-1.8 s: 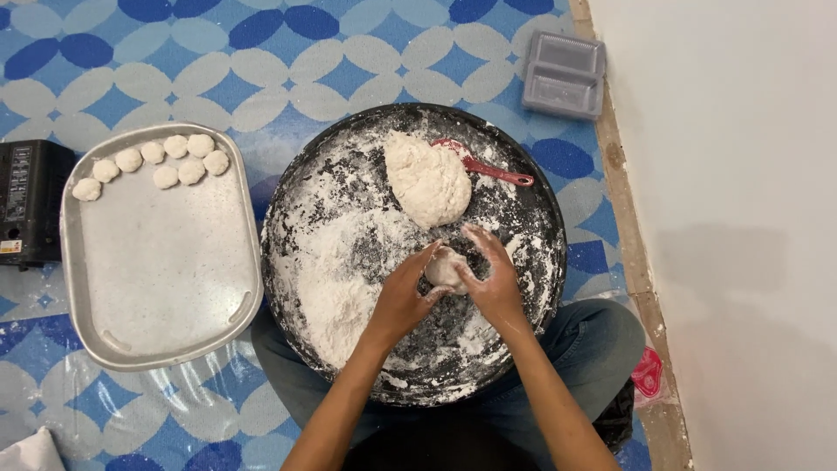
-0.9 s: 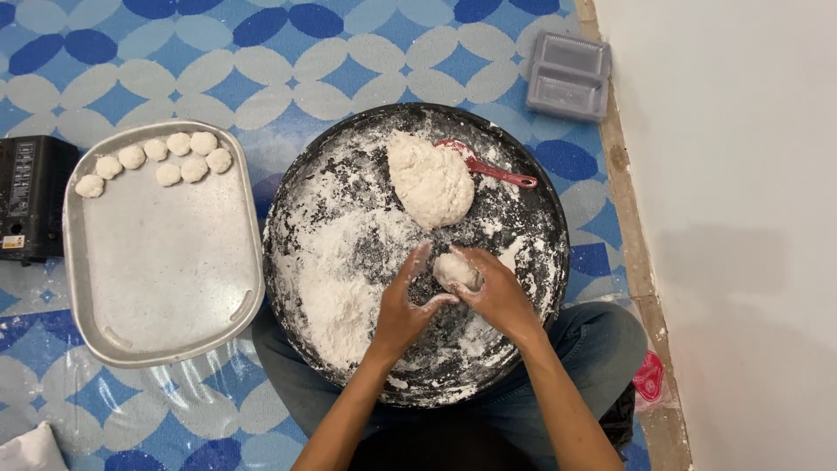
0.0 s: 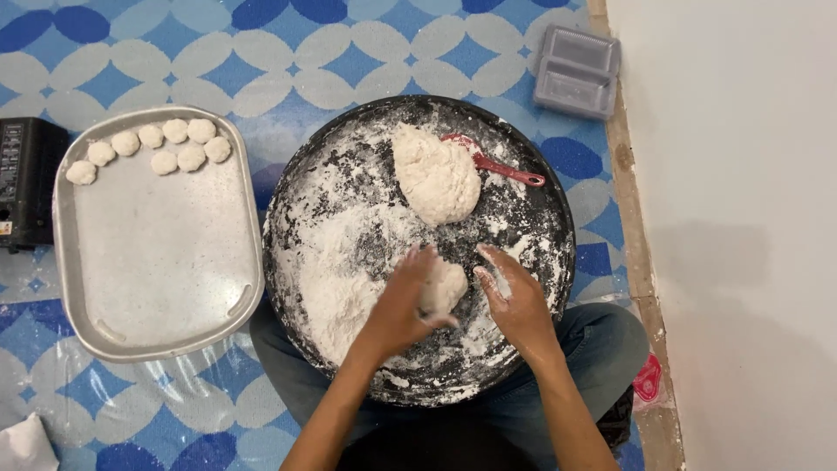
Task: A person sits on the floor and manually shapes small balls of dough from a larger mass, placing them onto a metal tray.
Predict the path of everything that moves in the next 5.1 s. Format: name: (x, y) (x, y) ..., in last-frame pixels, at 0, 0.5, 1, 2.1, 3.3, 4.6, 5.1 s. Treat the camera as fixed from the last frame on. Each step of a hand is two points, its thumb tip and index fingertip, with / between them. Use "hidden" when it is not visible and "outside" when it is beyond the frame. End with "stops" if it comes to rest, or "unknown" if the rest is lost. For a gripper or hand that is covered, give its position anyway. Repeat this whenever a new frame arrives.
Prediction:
medium lump of dough: (443, 285) (469, 273) (446, 285) (401, 239) (461, 251) (444, 264) (376, 256)
left hand: (452, 313)/(438, 249) (495, 300)/(453, 221) (463, 321)/(438, 255) (394, 265)/(369, 229) (406, 266)/(402, 239) (390, 262)/(391, 239) (323, 262)/(317, 235)
right hand: (481, 279)/(482, 243) (497, 277)/(492, 249) (472, 309)/(474, 273) (400, 242)/(397, 207) (442, 275)/(466, 229) (416, 277)/(454, 236) (358, 262)/(350, 221)

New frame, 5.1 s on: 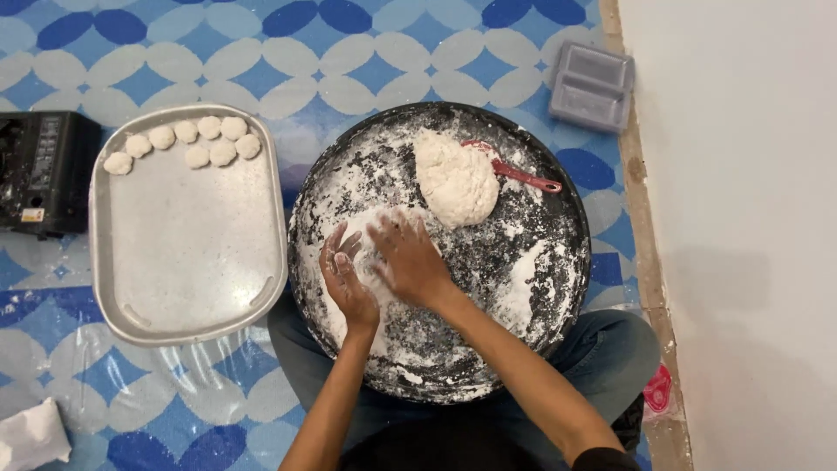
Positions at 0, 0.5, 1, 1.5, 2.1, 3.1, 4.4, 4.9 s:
medium lump of dough: (388, 254) (457, 270) (492, 249) (506, 245) (438, 267) (434, 266) (461, 268) (451, 254)
left hand: (339, 256)/(334, 230) (357, 256)/(350, 233) (365, 257)/(361, 235) (377, 257)/(368, 236) (384, 257)/(381, 236) (349, 262)/(350, 233) (478, 307)/(471, 244) (452, 274)/(453, 243)
right hand: (371, 259)/(365, 220) (486, 267)/(510, 226) (506, 245)/(521, 209) (502, 239)/(530, 207) (413, 289)/(439, 247) (408, 279)/(412, 235) (485, 279)/(518, 224) (470, 271)/(468, 244)

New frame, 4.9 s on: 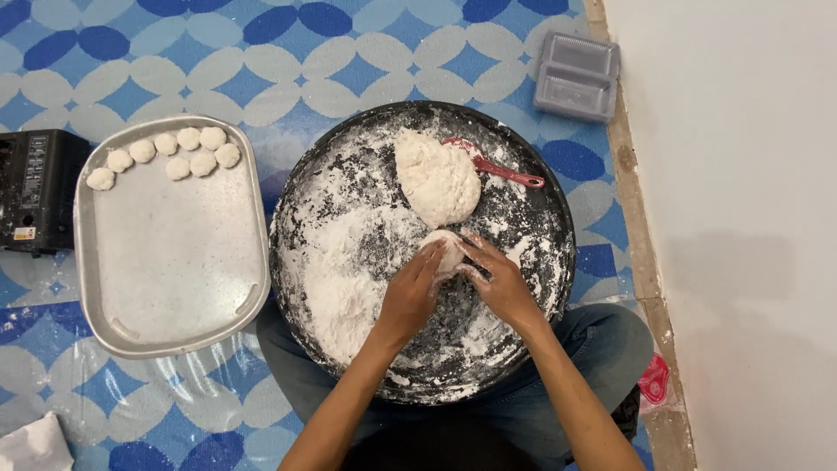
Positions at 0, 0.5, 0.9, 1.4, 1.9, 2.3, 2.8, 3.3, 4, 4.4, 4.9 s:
medium lump of dough: (442, 254) (446, 258) (453, 257) (453, 259) (455, 257) (452, 258) (447, 261) (456, 267) (448, 260) stops
small piece of dough: hidden hidden hidden hidden hidden hidden (526, 261) (589, 274) (455, 286) (448, 293) (380, 233)
left hand: (444, 274)/(444, 243) (449, 271)/(453, 244) (445, 272)/(443, 236) (468, 275)/(468, 241) (476, 280)/(458, 227) (468, 266)/(466, 243) (468, 272)/(465, 246) (472, 285)/(455, 216) (414, 250)/(481, 243) (403, 252)/(457, 246) (374, 273)/(362, 201)
right hand: (461, 271)/(458, 244) (467, 263)/(469, 251) (481, 267)/(487, 240) (476, 273)/(469, 249) (482, 277)/(491, 222) (475, 264)/(482, 252) (516, 270)/(525, 256) (592, 303)/(606, 267) (454, 299)/(501, 209) (449, 309)/(493, 208) (377, 222)/(382, 157)

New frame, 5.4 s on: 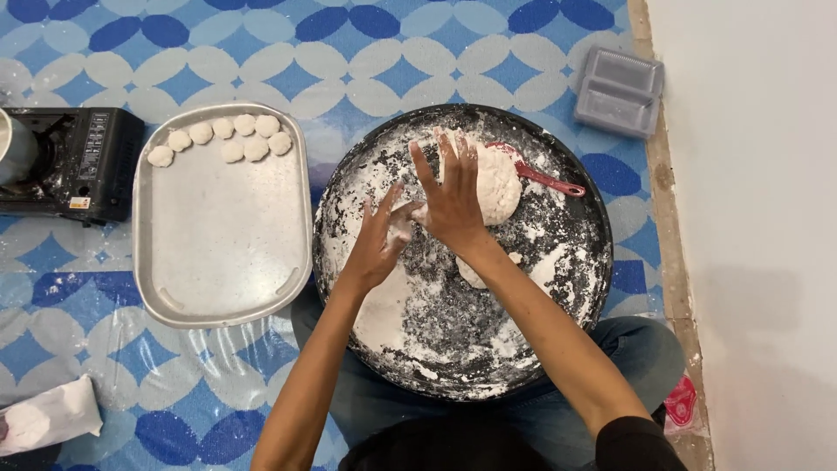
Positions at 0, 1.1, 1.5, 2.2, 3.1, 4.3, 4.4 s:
small piece of dough: (403, 222) (399, 221) (427, 233) (438, 238) (454, 259) (437, 266) (429, 260)
left hand: (402, 240)/(400, 180) (406, 206)/(389, 182) (452, 257)/(422, 209) (450, 269)/(431, 217) (459, 271)/(453, 240) (468, 286)/(449, 254) (469, 273)/(443, 232)
right hand: (435, 186)/(404, 138) (481, 242)/(483, 206) (517, 277)/(513, 255) (526, 290)/(522, 269) (467, 281)/(469, 246) (531, 297)/(528, 271) (535, 298)/(531, 275)

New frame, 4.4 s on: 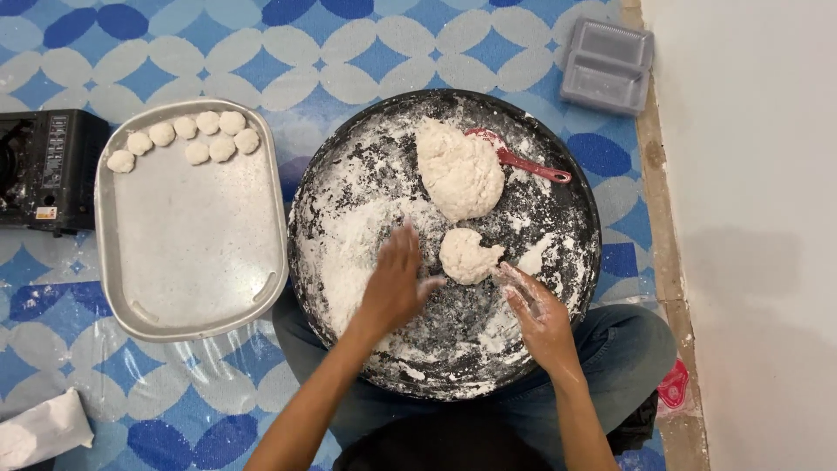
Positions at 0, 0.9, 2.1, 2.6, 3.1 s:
small piece of dough: (402, 258) (378, 225) (374, 217) (372, 227) (383, 221)
left hand: (443, 270)/(415, 228) (441, 226)/(397, 179) (429, 227)/(380, 167) (429, 227)/(383, 182) (419, 255)/(363, 193)
right hand: (509, 294)/(505, 269) (541, 276)/(539, 254) (528, 283)/(526, 262) (528, 283)/(524, 262) (527, 290)/(525, 264)

